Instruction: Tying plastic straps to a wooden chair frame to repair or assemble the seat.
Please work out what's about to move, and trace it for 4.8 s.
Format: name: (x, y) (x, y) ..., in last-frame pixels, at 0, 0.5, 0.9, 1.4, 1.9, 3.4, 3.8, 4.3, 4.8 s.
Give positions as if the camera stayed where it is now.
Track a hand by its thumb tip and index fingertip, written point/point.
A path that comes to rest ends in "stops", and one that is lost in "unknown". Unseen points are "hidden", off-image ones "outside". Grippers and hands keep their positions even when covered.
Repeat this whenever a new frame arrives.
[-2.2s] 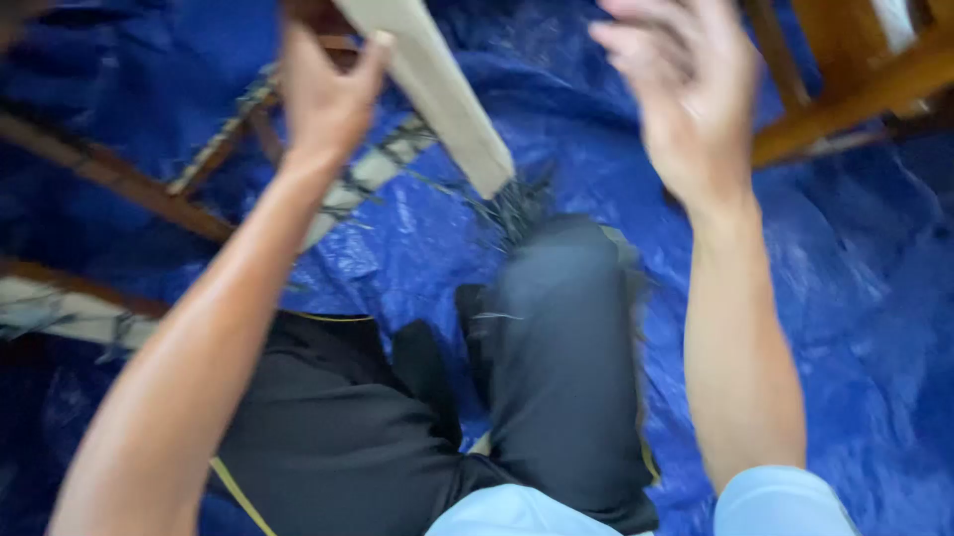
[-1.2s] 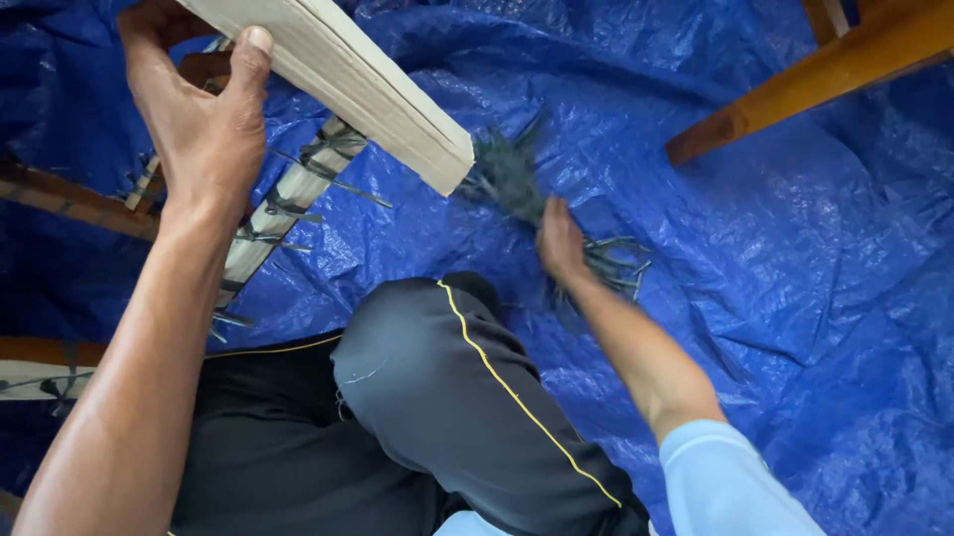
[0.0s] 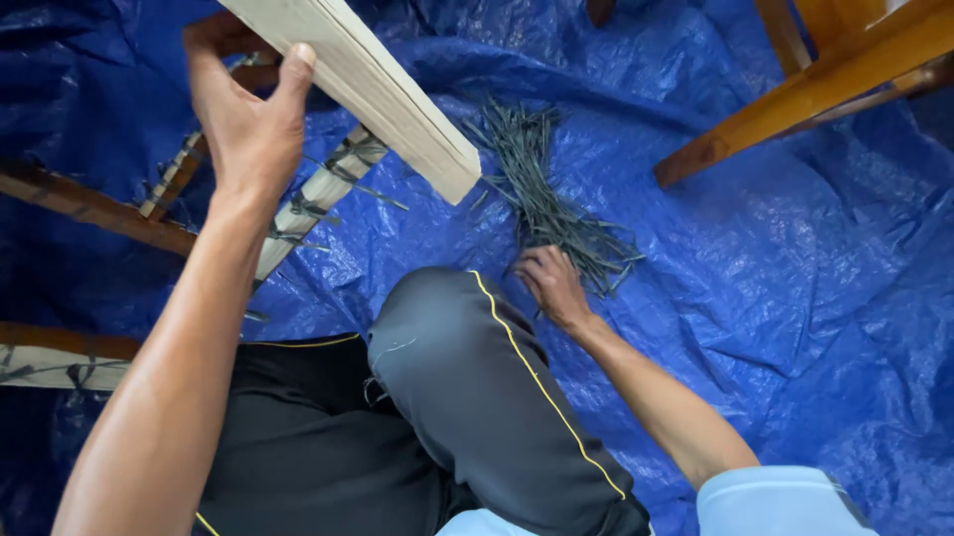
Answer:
long cardboard strip: (370, 86) (321, 94) (266, 51) outside (132, 38) (61, 33) stops
grey plastic strap: (525, 264) (566, 76) outside (310, 2) (320, 79) outside outside outside outside
left hand: (300, 64)/(246, 31) (310, 69)/(248, 43) (307, 67)/(257, 54) (276, 74)/(220, 49) (158, 24)/(221, 8) outside outside outside outside
right hand: (521, 278)/(518, 269) (582, 124)/(583, 132) outside outside outside outside outside outside outside

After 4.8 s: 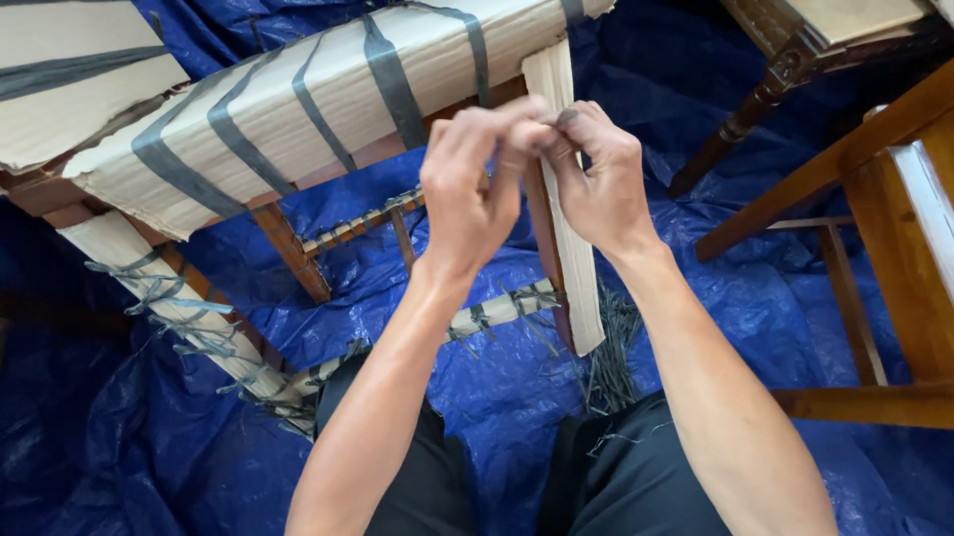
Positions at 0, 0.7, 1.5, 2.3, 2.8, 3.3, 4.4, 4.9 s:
grey plastic strap: (555, 119) (532, 142) (533, 113) (529, 128) (537, 112) (547, 108) (539, 103) (526, 110)
left hand: (531, 130)/(535, 116) (520, 112)/(527, 152) (483, 129)/(483, 130) (499, 145)/(498, 148) (537, 123)/(528, 112) (520, 137)/(527, 107) (528, 128)/(521, 113) (521, 128)/(482, 106)
right hand: (541, 134)/(539, 132) (540, 131)/(538, 123) (590, 86)/(591, 102) (561, 100)/(567, 112) (543, 125)/(544, 118) (551, 101)/(551, 107) (546, 124)/(541, 108) (547, 121)/(547, 119)

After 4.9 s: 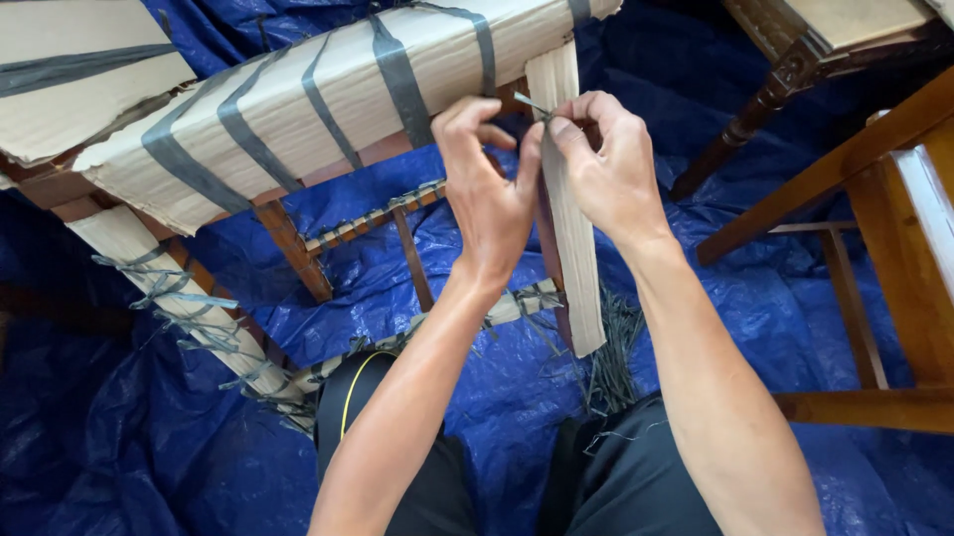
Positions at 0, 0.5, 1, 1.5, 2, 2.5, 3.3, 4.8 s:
grey plastic strap: (540, 110) (536, 115) (547, 119) (559, 114) stops
grey plastic strap: hidden hidden hidden hidden hidden hidden (672, 380) (580, 146)
left hand: (535, 127)/(497, 104) (539, 139)/(534, 122) (534, 142)/(527, 127) (529, 138)/(521, 137) (537, 140)/(527, 118) (533, 151)/(538, 120) (527, 134)/(522, 160) (487, 160)/(492, 154)
right hand: (559, 122)/(558, 120) (561, 122)/(560, 118) (559, 102)/(562, 108) (595, 94)/(597, 110) (638, 168)/(636, 174) (671, 356)/(666, 355) (677, 382)/(677, 385) (604, 144)/(588, 137)

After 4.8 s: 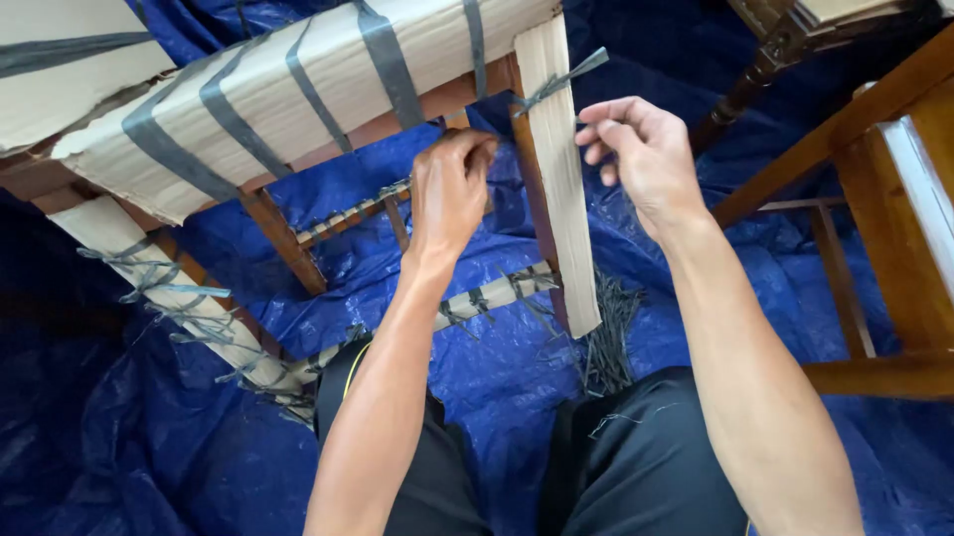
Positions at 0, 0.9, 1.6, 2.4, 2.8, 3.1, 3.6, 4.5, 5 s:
grey plastic strap: (578, 127) (518, 140) (520, 152) (536, 159) (540, 138) (544, 137) (538, 135) (524, 144) (538, 128)
left hand: (484, 144)/(490, 137) (533, 174)/(523, 173) (496, 139)/(503, 141) (517, 137)/(520, 154) (493, 146)/(499, 145) (481, 143)/(483, 147) (478, 135)/(482, 139) (521, 150)/(520, 148) (511, 142)/(511, 128)
right hand: (602, 123)/(585, 117) (551, 144)/(544, 130) (534, 152)/(526, 147) (539, 144)/(543, 140) (568, 134)/(569, 136) (589, 118)/(590, 131) (568, 128)/(572, 133) (541, 140)/(535, 131) (541, 129)/(542, 131)

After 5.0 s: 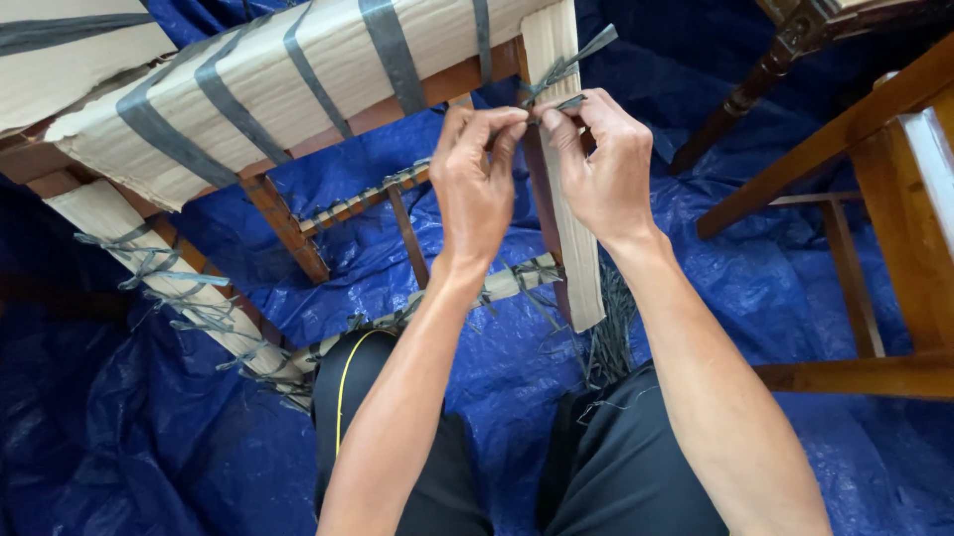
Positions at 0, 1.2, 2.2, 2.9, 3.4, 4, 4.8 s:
grey plastic strap: (546, 112) (538, 112) (538, 117) (544, 120) (556, 116) (563, 99) (563, 99)
left hand: (517, 126)/(518, 111) (535, 130)/(530, 116) (535, 145)/(528, 131) (530, 143)/(524, 133) (527, 142)/(520, 135) (507, 131)/(502, 111) (498, 136)/(498, 102)
right hand: (549, 112)/(550, 115) (553, 126)/(550, 112) (550, 131)/(543, 127) (551, 115)/(560, 121) (578, 110)/(585, 122) (603, 97)/(600, 110) (672, 317)/(666, 320)

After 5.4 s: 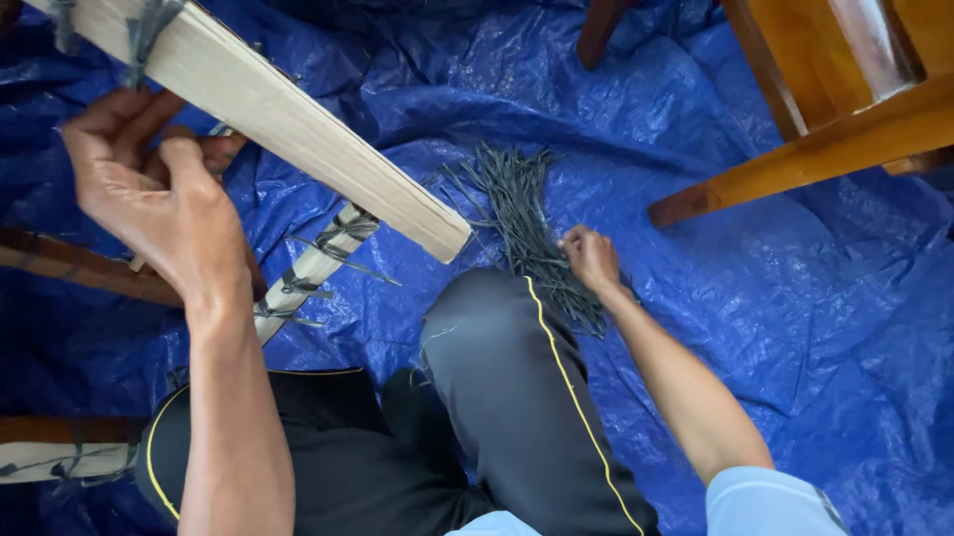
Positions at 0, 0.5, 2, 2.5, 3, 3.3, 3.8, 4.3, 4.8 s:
grey plastic strap: (563, 243) (657, 133) (285, 135) (210, 173) (164, 198) (201, 197) (250, 193) (240, 171) (261, 130)
left hand: (179, 128)/(146, 96) (183, 130)/(151, 98) (181, 193)/(184, 204) (206, 211)/(208, 213) (208, 217)/(205, 210) (138, 214)/(165, 220) (210, 164)/(208, 179) (234, 152)/(271, 168) (205, 154)/(233, 161)
right hand: (561, 243)/(567, 242) (632, 125)/(627, 137) (299, 135)/(265, 108) (218, 144)/(215, 133) (237, 187)/(195, 172) (236, 161)/(223, 164) (244, 165)/(217, 161) (236, 175)/(211, 176) (276, 111)/(288, 119)

